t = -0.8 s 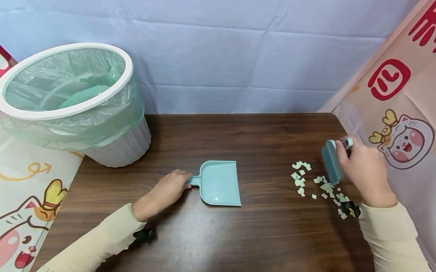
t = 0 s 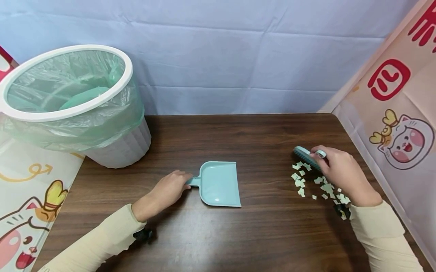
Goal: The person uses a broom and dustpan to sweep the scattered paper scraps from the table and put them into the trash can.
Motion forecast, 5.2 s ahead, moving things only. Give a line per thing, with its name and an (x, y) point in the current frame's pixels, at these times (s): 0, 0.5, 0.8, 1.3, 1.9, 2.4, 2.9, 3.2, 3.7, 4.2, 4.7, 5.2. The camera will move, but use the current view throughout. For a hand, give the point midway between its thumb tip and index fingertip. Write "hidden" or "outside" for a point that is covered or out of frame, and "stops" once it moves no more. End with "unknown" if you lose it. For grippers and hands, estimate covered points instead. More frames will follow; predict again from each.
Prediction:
small blue hand brush: (308, 158) (296, 167) (299, 172) (308, 172) (302, 179) (295, 181) (286, 159) (276, 163) (279, 173) (286, 178) (297, 208) (291, 191)
bunch of pale green paper scraps: (300, 178) (298, 179) (293, 186) (292, 188) (292, 189) (285, 190) (281, 190) (281, 190) (283, 190) (278, 191) (280, 190) (273, 184)
right hand: (316, 153) (306, 166) (306, 165) (313, 160) (305, 168) (300, 166) (298, 161) (292, 168) (296, 175) (304, 176) (304, 193) (298, 178)

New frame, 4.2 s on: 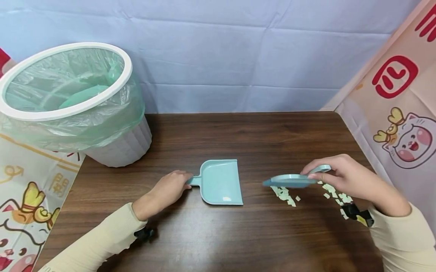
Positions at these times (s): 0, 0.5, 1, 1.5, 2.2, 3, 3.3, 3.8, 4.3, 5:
small blue hand brush: (292, 180) (305, 211) (297, 194) (291, 175) (319, 168) (299, 177) (287, 176) (270, 176) (256, 176) (242, 174)
bunch of pale green paper scraps: (283, 194) (286, 193) (278, 187) (268, 175) (280, 179) (279, 179) (272, 178) (255, 180) (246, 182) (231, 186)
right hand: (311, 178) (311, 196) (304, 180) (302, 165) (324, 152) (304, 163) (290, 162) (273, 162) (258, 159) (250, 156)

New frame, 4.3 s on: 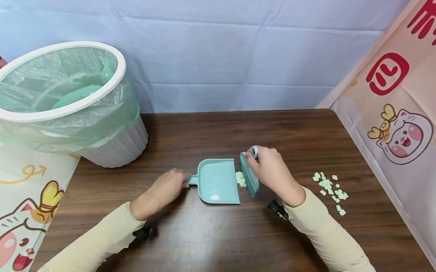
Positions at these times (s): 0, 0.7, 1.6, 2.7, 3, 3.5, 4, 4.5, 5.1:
light blue plastic dustpan: (217, 181) (217, 181) (217, 181) (205, 179) (204, 180) (207, 181) (210, 181) stops
small blue hand brush: (249, 174) (235, 171) (238, 165) (255, 177) (253, 168) (253, 180) (238, 174) (250, 175) (252, 178)
bunch of pale green paper scraps: (240, 179) (225, 183) (226, 183) (215, 180) (214, 182) (216, 183) (221, 183) stops
left hand: (195, 184) (195, 184) (194, 185) (182, 184) (181, 184) (185, 182) (186, 182) (188, 184) (188, 186)
right hand: (251, 156) (243, 154) (247, 149) (256, 162) (259, 151) (253, 160) (248, 157) (255, 157) (257, 157)

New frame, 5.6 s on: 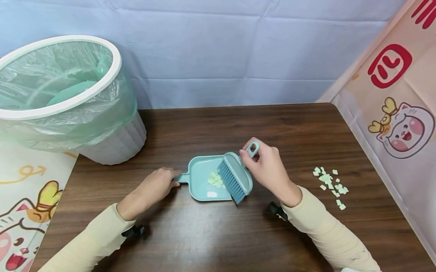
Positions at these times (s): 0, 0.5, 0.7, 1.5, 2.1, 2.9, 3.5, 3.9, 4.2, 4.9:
light blue plastic dustpan: (208, 178) (209, 179) (208, 179) (209, 179) (209, 179) (209, 179) (208, 178) (204, 174) (201, 164) (191, 140)
small blue hand brush: (236, 175) (242, 170) (243, 170) (239, 165) (243, 170) (262, 163) (285, 168) stops
bunch of pale green paper scraps: (216, 180) (217, 180) (217, 180) (217, 180) (217, 180) (217, 180) (216, 179) (213, 175) (209, 167) (201, 141)
left hand: (186, 181) (186, 181) (186, 182) (186, 181) (186, 180) (186, 181) (185, 181) (180, 179) (176, 172) (161, 149)
right hand: (247, 154) (250, 149) (247, 152) (241, 157) (242, 157) (272, 144) (296, 149) stops

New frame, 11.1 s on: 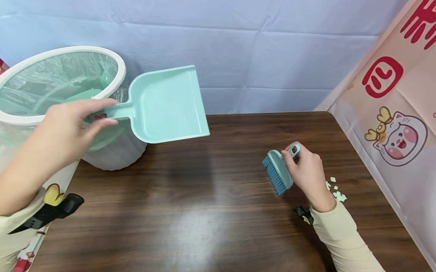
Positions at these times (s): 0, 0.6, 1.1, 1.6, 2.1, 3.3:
light blue plastic dustpan: (167, 105) (206, 156) (216, 183) (218, 190) stops
small blue hand brush: (279, 171) (279, 171) (279, 171) (279, 171) (291, 170) (342, 167)
left hand: (125, 115) (176, 161) (191, 183) (195, 189) stops
right hand: (289, 152) (288, 152) (289, 152) (288, 152) (307, 150) (349, 164)

